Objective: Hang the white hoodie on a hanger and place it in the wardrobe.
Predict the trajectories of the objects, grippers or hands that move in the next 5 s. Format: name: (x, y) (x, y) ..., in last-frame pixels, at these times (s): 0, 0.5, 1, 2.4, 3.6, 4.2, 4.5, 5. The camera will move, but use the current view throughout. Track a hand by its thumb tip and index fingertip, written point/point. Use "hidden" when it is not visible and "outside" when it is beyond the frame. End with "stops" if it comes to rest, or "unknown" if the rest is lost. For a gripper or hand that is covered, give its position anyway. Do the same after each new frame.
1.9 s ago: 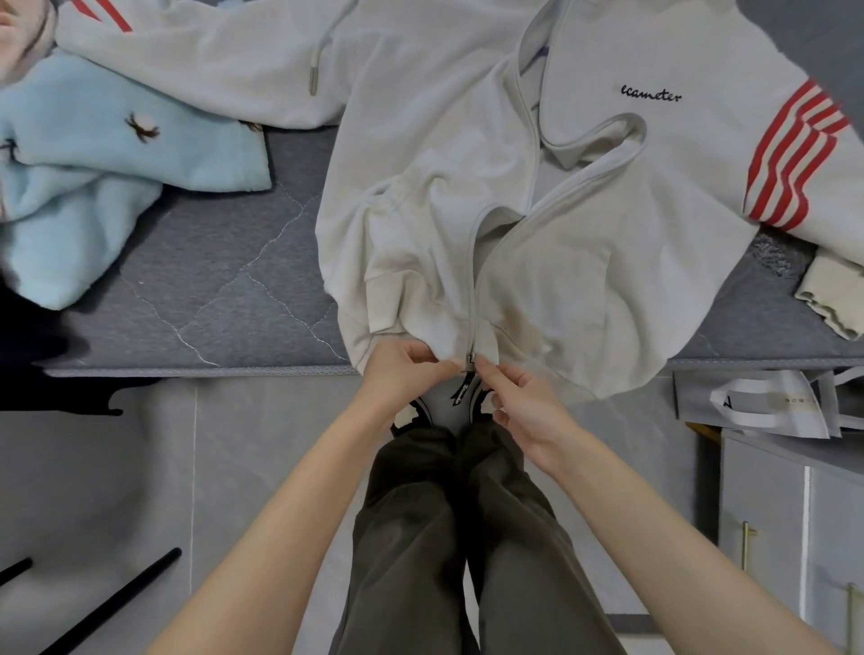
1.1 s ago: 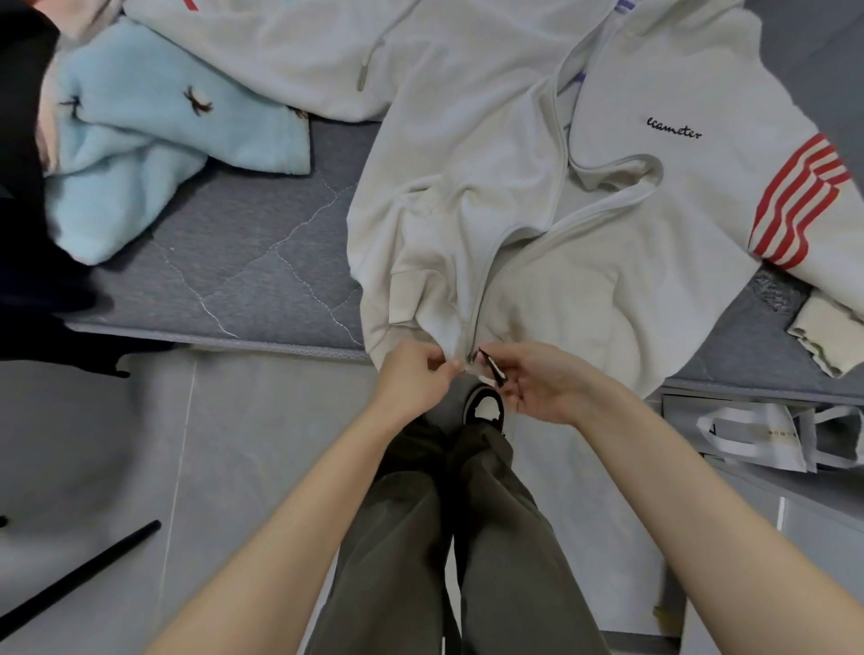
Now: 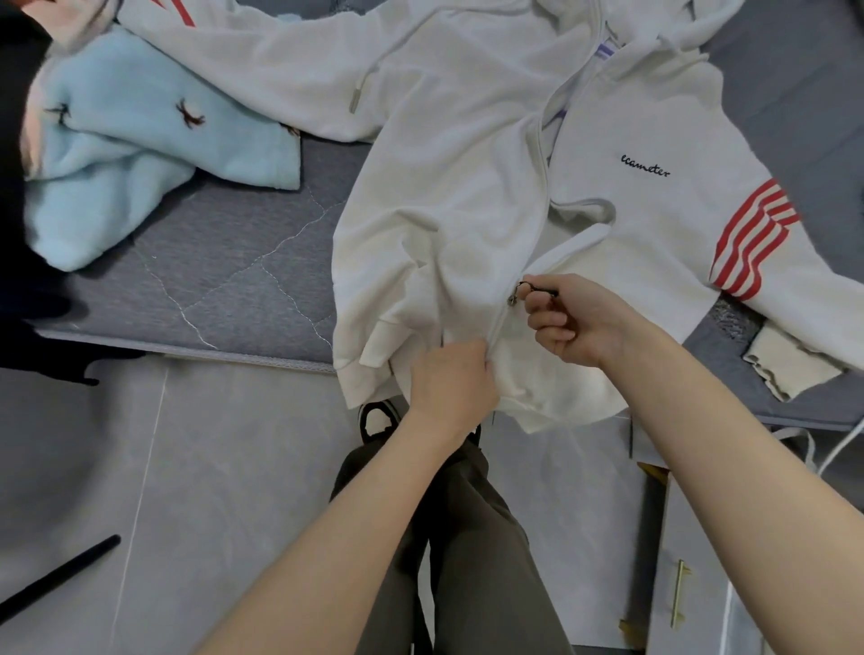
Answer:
white hoodie with red stripes: (527, 203) (530, 200) (548, 171) (557, 134) (571, 112) (699, 233) hidden hidden
purple hanger: (603, 53) (603, 53) (603, 53) outside outside outside hidden hidden
left hand: (482, 350)/(472, 364) (517, 333)/(483, 339) (543, 248)/(530, 259) (555, 141)/(545, 154) (562, 138)/(553, 151) outside unknown
right hand: (522, 282)/(529, 289) (554, 216)/(558, 230) (580, 161)/(597, 163) (611, 9)/(616, 1) outside outside unknown

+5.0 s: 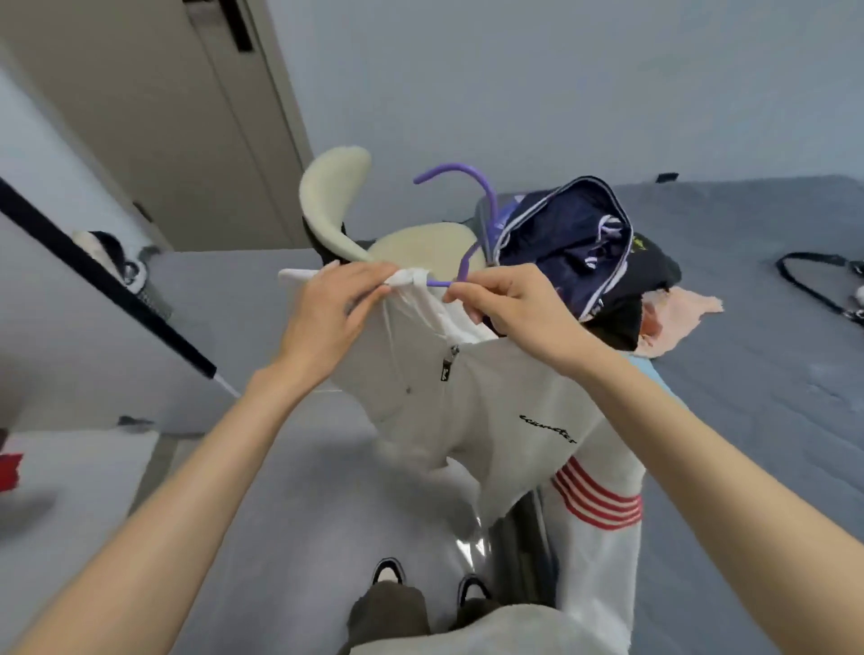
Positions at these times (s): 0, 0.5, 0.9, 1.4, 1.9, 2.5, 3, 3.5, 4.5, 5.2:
white hoodie with red stripes: (479, 398) (204, 395) (74, 473) (21, 431) (26, 364) (79, 366) (68, 385) (2, 385) outside outside
purple hanger: (489, 267) (139, 238) outside outside outside outside outside outside outside outside
left hand: (386, 283)/(395, 275) outside outside outside outside outside outside outside outside outside
right hand: (456, 287)/(454, 313) (145, 255)/(166, 275) outside outside outside outside outside outside outside outside

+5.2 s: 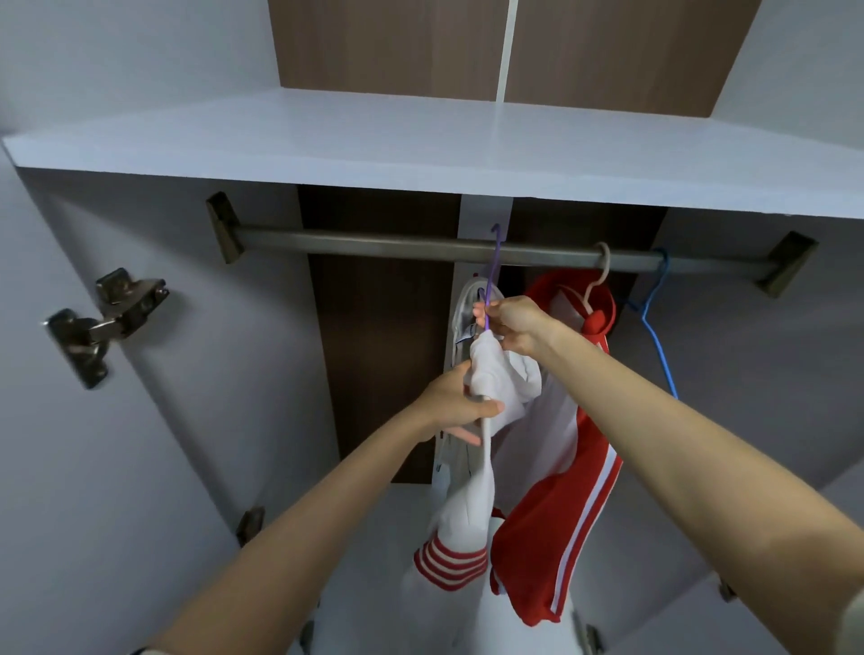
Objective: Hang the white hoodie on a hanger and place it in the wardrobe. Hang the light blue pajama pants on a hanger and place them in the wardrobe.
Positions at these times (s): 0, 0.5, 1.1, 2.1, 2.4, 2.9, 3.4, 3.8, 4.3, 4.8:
white hoodie with red stripes: (470, 466) (487, 467) (484, 445) (484, 445) (484, 445) hidden hidden hidden hidden hidden
blue wire hanger: (655, 338) (655, 338) (650, 386) (846, 553) outside hidden hidden hidden hidden hidden
left hand: (501, 407)/(490, 368) (515, 402)/(485, 366) (626, 414)/(637, 376) (782, 542)/(780, 444) outside unknown
right hand: (488, 312)/(474, 311) (508, 322)/(497, 317) (649, 368)/(667, 361) outside outside unknown

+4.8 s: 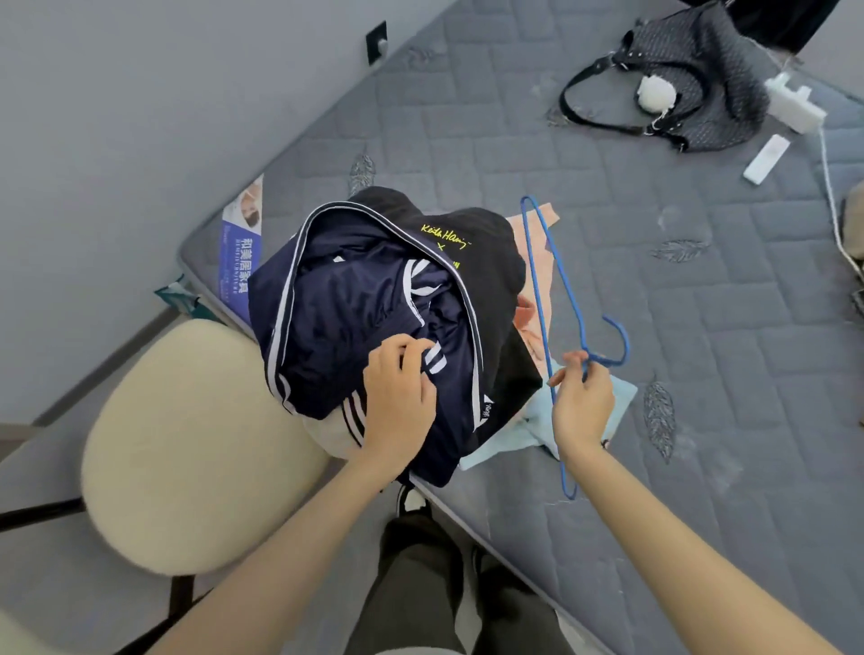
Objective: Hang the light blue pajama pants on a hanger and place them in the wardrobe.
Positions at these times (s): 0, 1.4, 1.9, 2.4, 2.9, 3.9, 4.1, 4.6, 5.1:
blue wire hanger: (564, 351) (722, 430) (775, 561) (734, 507) (798, 513) (826, 547) stops
light blue pajama pants: (547, 421) (681, 409) (741, 509) (707, 507) outside (727, 519) (684, 500) (731, 526) (804, 536)
left hand: (416, 378)/(426, 345) (517, 424)/(526, 382) (597, 456)/(587, 445) (705, 485)/(681, 468) outside (607, 517)/(622, 476) (565, 485)/(585, 446) (547, 470)/(561, 418) (647, 502)/(625, 458)
right hand: (583, 359)/(562, 368) (733, 419)/(745, 408) (849, 546)/(847, 538) (805, 565)/(823, 513) outside (629, 508)/(626, 470) (594, 482)/(596, 459) (694, 469)/(720, 492) outside/(854, 525)

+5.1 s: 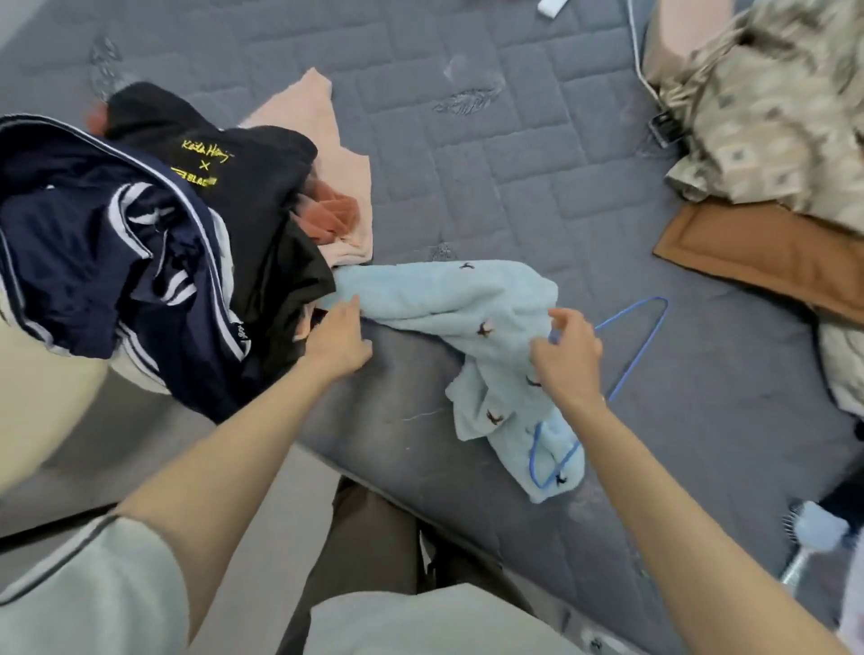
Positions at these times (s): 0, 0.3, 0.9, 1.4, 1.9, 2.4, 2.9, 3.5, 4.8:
light blue pajama pants: (486, 338) (482, 336) (485, 345) (502, 336) (447, 390) (446, 383) (434, 397) (426, 404) (447, 398)
left hand: (367, 343)/(354, 307) (401, 366)/(395, 337) (399, 346)/(407, 278) (417, 270)/(419, 260) (336, 374)/(332, 349) (426, 357)/(422, 315) (392, 336)/(411, 307) (367, 385)/(389, 379) (390, 408)/(386, 390)
right hand: (541, 340)/(540, 320) (461, 334)/(486, 289) (496, 327)/(495, 316) (530, 335)/(546, 320) (450, 420)/(441, 387) (475, 341)/(507, 315) (474, 410)/(451, 392) (461, 403)/(447, 378) (542, 364)/(555, 335)

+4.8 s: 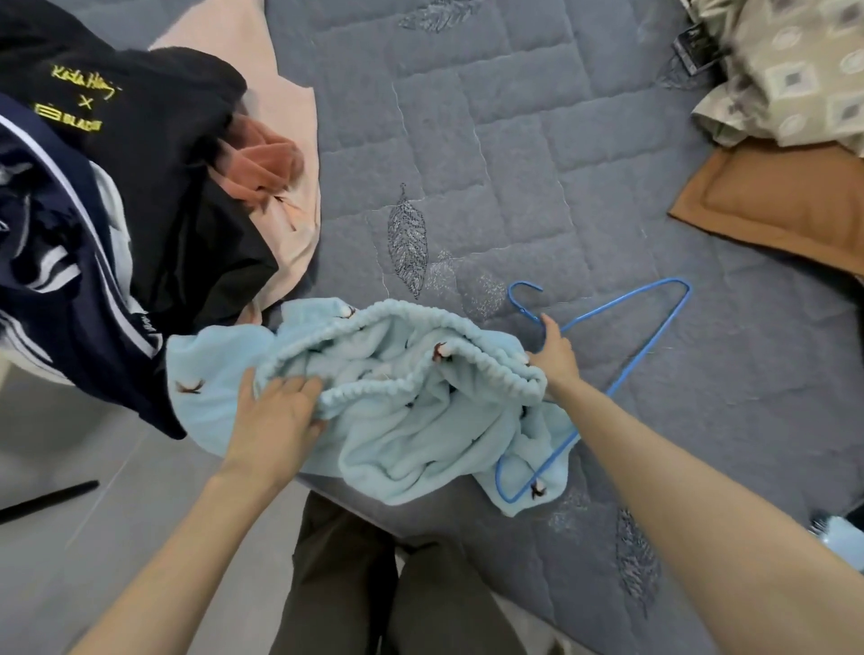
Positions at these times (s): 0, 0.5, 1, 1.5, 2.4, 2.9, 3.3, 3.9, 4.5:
blue wire hanger: (591, 362) (569, 308) (436, 416) (439, 405) hidden hidden hidden hidden hidden
light blue pajama pants: (398, 398) (390, 401) (377, 414) (367, 417) hidden hidden hidden hidden hidden
left hand: (323, 412)/(320, 389) (346, 406)/(307, 401) (251, 433)/(231, 406) (224, 406)/(230, 414) unknown
right hand: (522, 352)/(541, 316) (585, 266)/(573, 266) (419, 320)/(433, 357) (367, 322)/(397, 348) unknown

